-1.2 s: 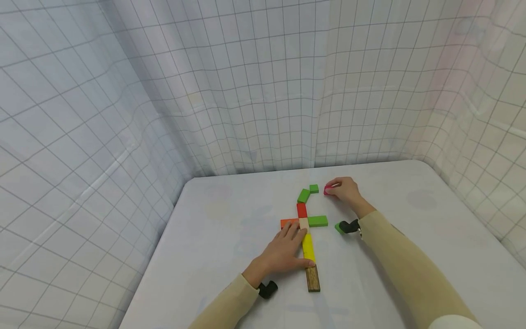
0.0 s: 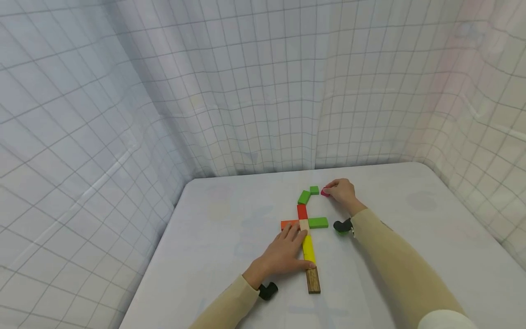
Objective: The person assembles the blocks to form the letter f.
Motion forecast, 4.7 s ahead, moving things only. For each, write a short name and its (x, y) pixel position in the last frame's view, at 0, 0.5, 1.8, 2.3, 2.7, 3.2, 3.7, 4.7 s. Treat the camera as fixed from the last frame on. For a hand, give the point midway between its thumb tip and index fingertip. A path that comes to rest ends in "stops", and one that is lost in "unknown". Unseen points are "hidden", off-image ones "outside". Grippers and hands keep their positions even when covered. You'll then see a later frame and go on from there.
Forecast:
right hand: (317, 190) (315, 189) (315, 190) (316, 189) (317, 188) (319, 185) (320, 190) (325, 221)

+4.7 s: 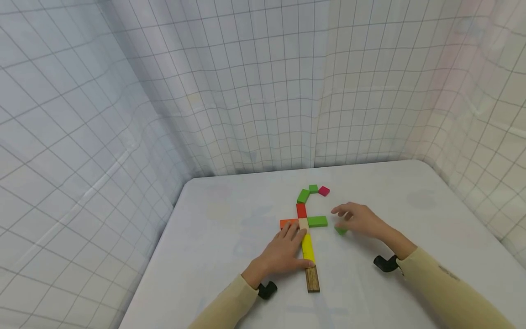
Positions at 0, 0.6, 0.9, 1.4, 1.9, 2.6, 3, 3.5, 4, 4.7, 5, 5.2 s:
small green square block: (341, 229) (341, 229) (341, 227) (341, 227) (341, 228) (341, 227) (341, 228) (340, 226) (338, 219) (336, 209) (335, 205) (335, 203)
right hand: (325, 220) (330, 229) (330, 229) (329, 229) (329, 229) (330, 229) (329, 230) (327, 226) (326, 220) (324, 210) (324, 206) (324, 204)

